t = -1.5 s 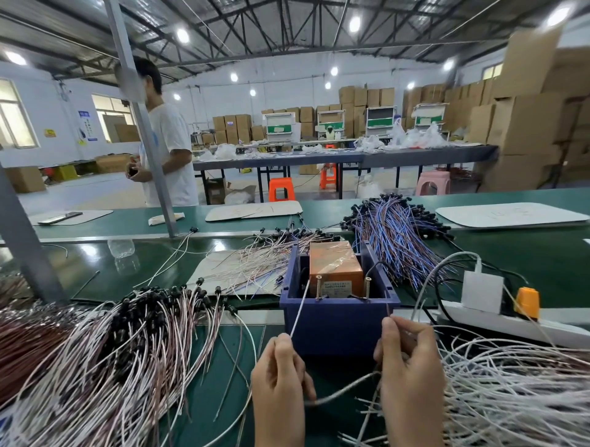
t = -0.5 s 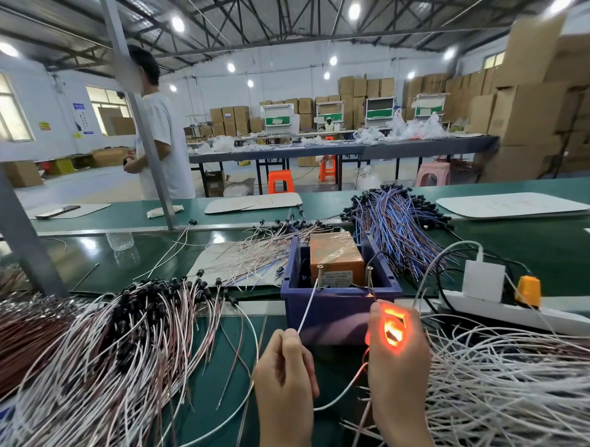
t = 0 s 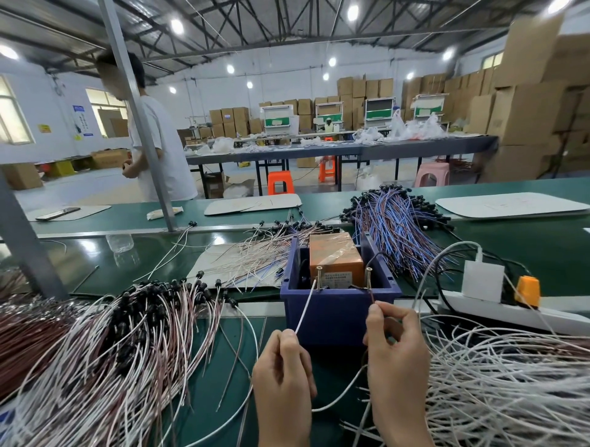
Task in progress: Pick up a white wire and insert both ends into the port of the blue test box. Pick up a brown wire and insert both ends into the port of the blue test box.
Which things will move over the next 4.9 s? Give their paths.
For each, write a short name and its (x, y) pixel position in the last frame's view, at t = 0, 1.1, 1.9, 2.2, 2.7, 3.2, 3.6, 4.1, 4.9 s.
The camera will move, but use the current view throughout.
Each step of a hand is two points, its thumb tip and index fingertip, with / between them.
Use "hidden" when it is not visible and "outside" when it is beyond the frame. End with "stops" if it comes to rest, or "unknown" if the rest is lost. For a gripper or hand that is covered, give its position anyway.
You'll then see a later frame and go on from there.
white and brown wire with black lamp socket: (355, 380) outside hidden hidden hidden hidden hidden hidden hidden
white and brown wire with black lamp socket: hidden hidden hidden hidden (231, 318) (339, 358) (336, 355) (343, 299) (336, 318)
left hand: (285, 330)/(301, 369) (285, 326)/(298, 348) (290, 327)/(301, 349) (258, 324)/(272, 342) (240, 329)/(237, 331) (329, 370)/(326, 365) (299, 325)/(305, 317) (308, 291)/(312, 287) (272, 279)/(282, 286)
right hand: (374, 306)/(371, 310) outside (334, 344)/(323, 328) (290, 349)/(281, 338) (312, 325)/(297, 316) (356, 275)/(344, 285) (391, 326)/(365, 310) (369, 331)/(350, 316) (364, 336)/(347, 318)

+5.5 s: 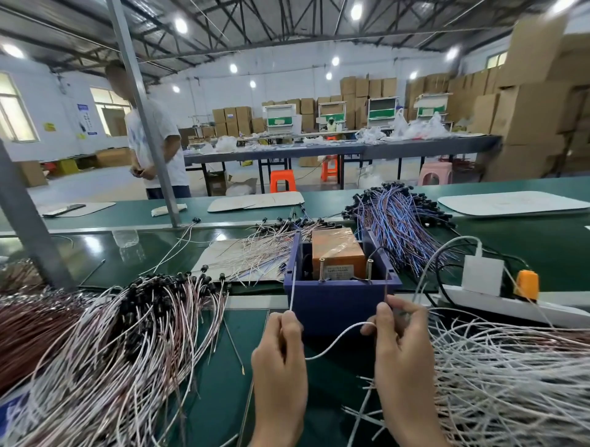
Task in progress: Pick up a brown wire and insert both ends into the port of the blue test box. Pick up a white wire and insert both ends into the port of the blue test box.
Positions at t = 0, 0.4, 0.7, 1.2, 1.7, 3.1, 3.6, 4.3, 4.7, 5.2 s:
white and brown wire with black lamp socket: (348, 330) (349, 346) (353, 346) (354, 349) (353, 349) outside hidden hidden hidden hidden
white and brown wire with black lamp socket: hidden hidden hidden hidden hidden hidden hidden hidden (240, 318) (314, 371)
left hand: (290, 313)/(302, 340) (307, 319)/(310, 345) (308, 318)/(311, 345) (313, 321)/(315, 348) (310, 317)/(315, 346) (288, 316)/(296, 345) (225, 316)/(228, 331) (210, 307)/(206, 312) (256, 320)/(260, 328) (295, 376)/(288, 373)
right hand: (384, 305)/(382, 299) (379, 306)/(375, 307) (382, 303)/(379, 302) (383, 301)/(375, 305) (383, 302)/(374, 307) outside (313, 325)/(301, 311) (322, 337)/(305, 329) (327, 305)/(306, 301) (350, 302)/(327, 296)

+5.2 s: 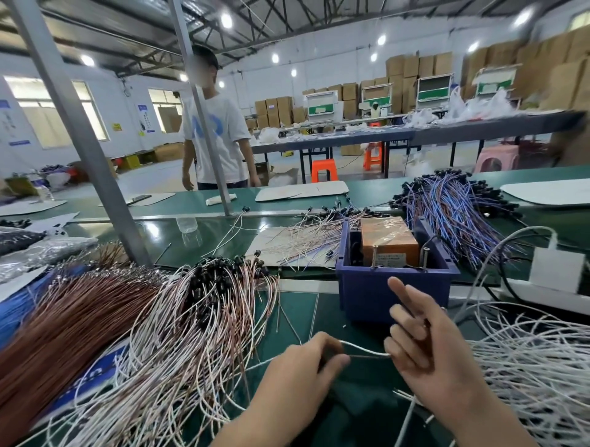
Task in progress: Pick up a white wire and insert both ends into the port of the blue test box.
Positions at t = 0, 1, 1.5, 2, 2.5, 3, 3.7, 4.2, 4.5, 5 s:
white and brown wire with black lamp socket: (367, 350) (362, 328) (383, 331) (389, 339) (390, 355) (370, 329) (372, 358) (432, 362) (417, 365) (406, 355)
left hand: (348, 353)/(341, 351) (350, 337)/(357, 332) (339, 319)/(341, 316) (316, 321)/(316, 316) (333, 318)/(332, 314) (365, 296)/(366, 304) (368, 314)/(370, 316) (394, 348)/(405, 357) (358, 310)/(366, 304) (359, 277)/(363, 276)
right hand: (404, 287)/(381, 280) (349, 323)/(333, 312) (386, 300)/(361, 293) (438, 276)/(420, 286) (432, 283)/(417, 320) (358, 316)/(355, 370) (386, 314)/(366, 300) (459, 286)/(435, 279) (458, 284)/(446, 296) (437, 303)/(437, 290)

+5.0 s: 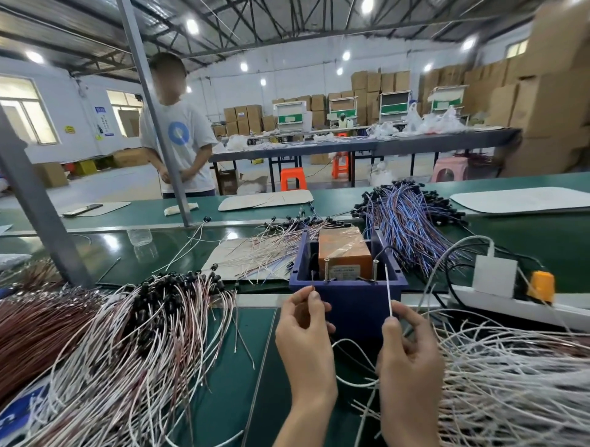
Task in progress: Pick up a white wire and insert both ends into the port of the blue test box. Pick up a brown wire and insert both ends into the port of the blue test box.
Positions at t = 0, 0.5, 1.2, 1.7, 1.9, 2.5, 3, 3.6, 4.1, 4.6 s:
white and brown wire with black lamp socket: (358, 373) (356, 378) (354, 382) (353, 382) (343, 383) (448, 326) outside hidden hidden hidden
left hand: (312, 293)/(316, 291) (321, 287)/(330, 293) (324, 289)/(332, 296) (320, 290)/(328, 296) (283, 302)/(291, 307) (259, 312)/(277, 312) (274, 311)/(293, 320) (226, 296)/(241, 304) (157, 304)/(159, 306) (126, 286)/(126, 303)
right hand: (387, 317)/(386, 304) (380, 320)/(381, 302) (372, 326)/(372, 308) (372, 325)/(370, 306) (375, 326)/(369, 312) (547, 277)/(542, 269) outside (432, 312)/(448, 307) (370, 317)/(372, 292) (266, 340)/(250, 350)

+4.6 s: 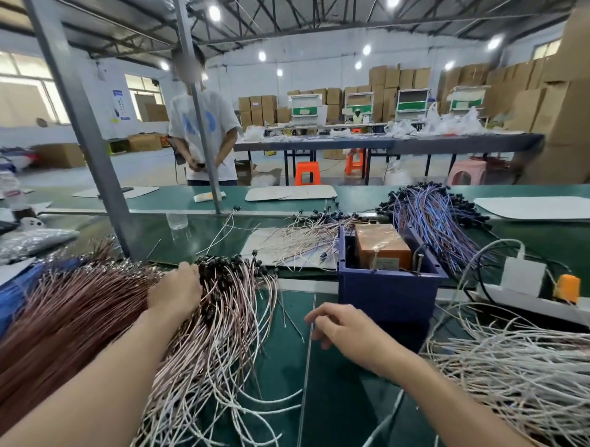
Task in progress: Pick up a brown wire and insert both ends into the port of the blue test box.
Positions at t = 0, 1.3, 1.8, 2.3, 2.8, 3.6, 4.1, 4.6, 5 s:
white and brown wire with black lamp socket: hidden (375, 264) (390, 340) (393, 355) (377, 331) (399, 301) stops
left hand: (188, 265)/(187, 280) (402, 264)/(393, 254) (364, 327)/(375, 330) (374, 289)/(390, 286) (323, 290)/(333, 281) (351, 289)/(356, 295) (360, 292)/(360, 297) (355, 291)/(359, 298) (355, 292)/(359, 299)
right hand: (318, 318)/(305, 326) (360, 274)/(364, 243) (435, 333)/(460, 328) (400, 343)/(389, 340) (395, 345)/(385, 343) (425, 296)/(424, 297) stops

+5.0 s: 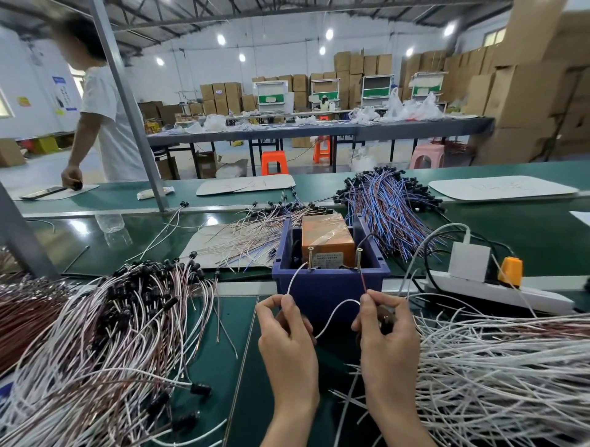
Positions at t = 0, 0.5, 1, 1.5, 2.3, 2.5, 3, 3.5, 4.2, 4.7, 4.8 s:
white and brown wire with black lamp socket: (340, 304) (341, 303) (341, 302) (343, 305) (345, 304) (344, 303) (344, 303) (345, 303) (366, 326) (428, 309) (424, 309)
left hand: (288, 296)/(295, 303) (288, 295)/(296, 301) (290, 295)/(298, 301) (289, 295)/(298, 303) (288, 295)/(295, 301) (288, 295)/(294, 300) (285, 295)/(292, 301) (284, 296)/(291, 301) (261, 301)/(267, 303) (281, 307)/(278, 294) (275, 308)/(272, 296)
right hand: (366, 297)/(365, 297) (369, 293)/(368, 293) (368, 293)/(365, 291) (368, 296)/(365, 295) (375, 295)/(371, 294) (375, 294)/(371, 293) (374, 293)/(370, 293) (374, 294)/(369, 293) (473, 281)/(447, 271) outside (587, 256)/(565, 221)

